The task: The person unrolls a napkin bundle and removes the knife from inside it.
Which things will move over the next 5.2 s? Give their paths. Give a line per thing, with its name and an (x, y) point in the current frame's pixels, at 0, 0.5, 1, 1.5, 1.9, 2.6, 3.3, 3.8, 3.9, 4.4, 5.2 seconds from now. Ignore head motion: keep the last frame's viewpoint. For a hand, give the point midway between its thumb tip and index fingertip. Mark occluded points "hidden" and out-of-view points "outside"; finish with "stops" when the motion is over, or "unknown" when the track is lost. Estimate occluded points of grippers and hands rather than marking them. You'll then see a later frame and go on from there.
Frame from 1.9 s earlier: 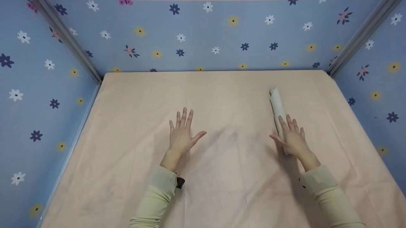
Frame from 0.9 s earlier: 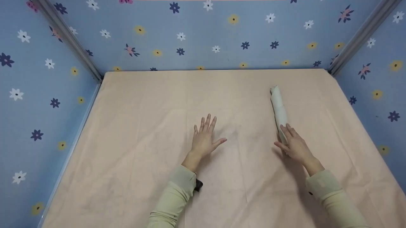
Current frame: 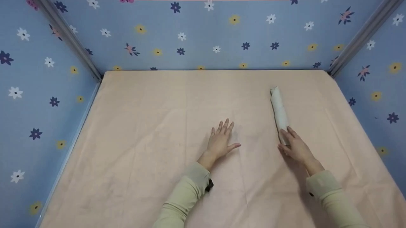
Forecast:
pale green rolled cloth napkin: (280, 119) (280, 119) (280, 119) (282, 120) (283, 121) (284, 121) (285, 121) (288, 121) (288, 122) (282, 123) (283, 123)
right hand: (276, 134) (276, 134) (277, 134) (279, 133) (281, 133) (285, 132) (287, 131) (291, 131) (292, 131) (297, 131) (301, 132)

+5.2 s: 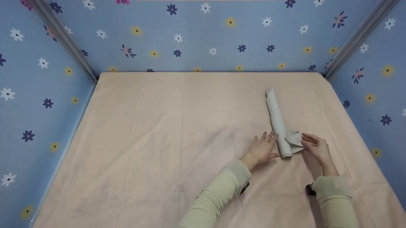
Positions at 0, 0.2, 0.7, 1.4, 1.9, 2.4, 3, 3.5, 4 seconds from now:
left hand: (274, 142) (277, 143) (280, 146) stops

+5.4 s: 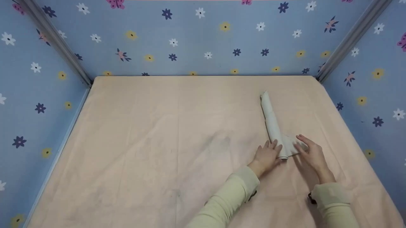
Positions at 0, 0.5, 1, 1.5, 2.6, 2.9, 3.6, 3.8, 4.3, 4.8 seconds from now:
right hand: (291, 138) (286, 141) (286, 144) stops

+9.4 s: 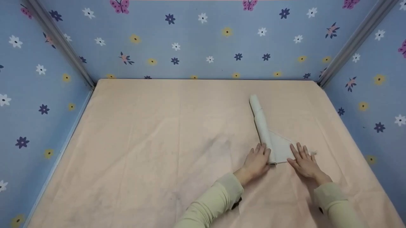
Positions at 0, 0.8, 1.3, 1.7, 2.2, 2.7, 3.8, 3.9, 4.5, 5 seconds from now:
left hand: (265, 155) (277, 150) (277, 150) (277, 151) (274, 151) (271, 151) (267, 151) stops

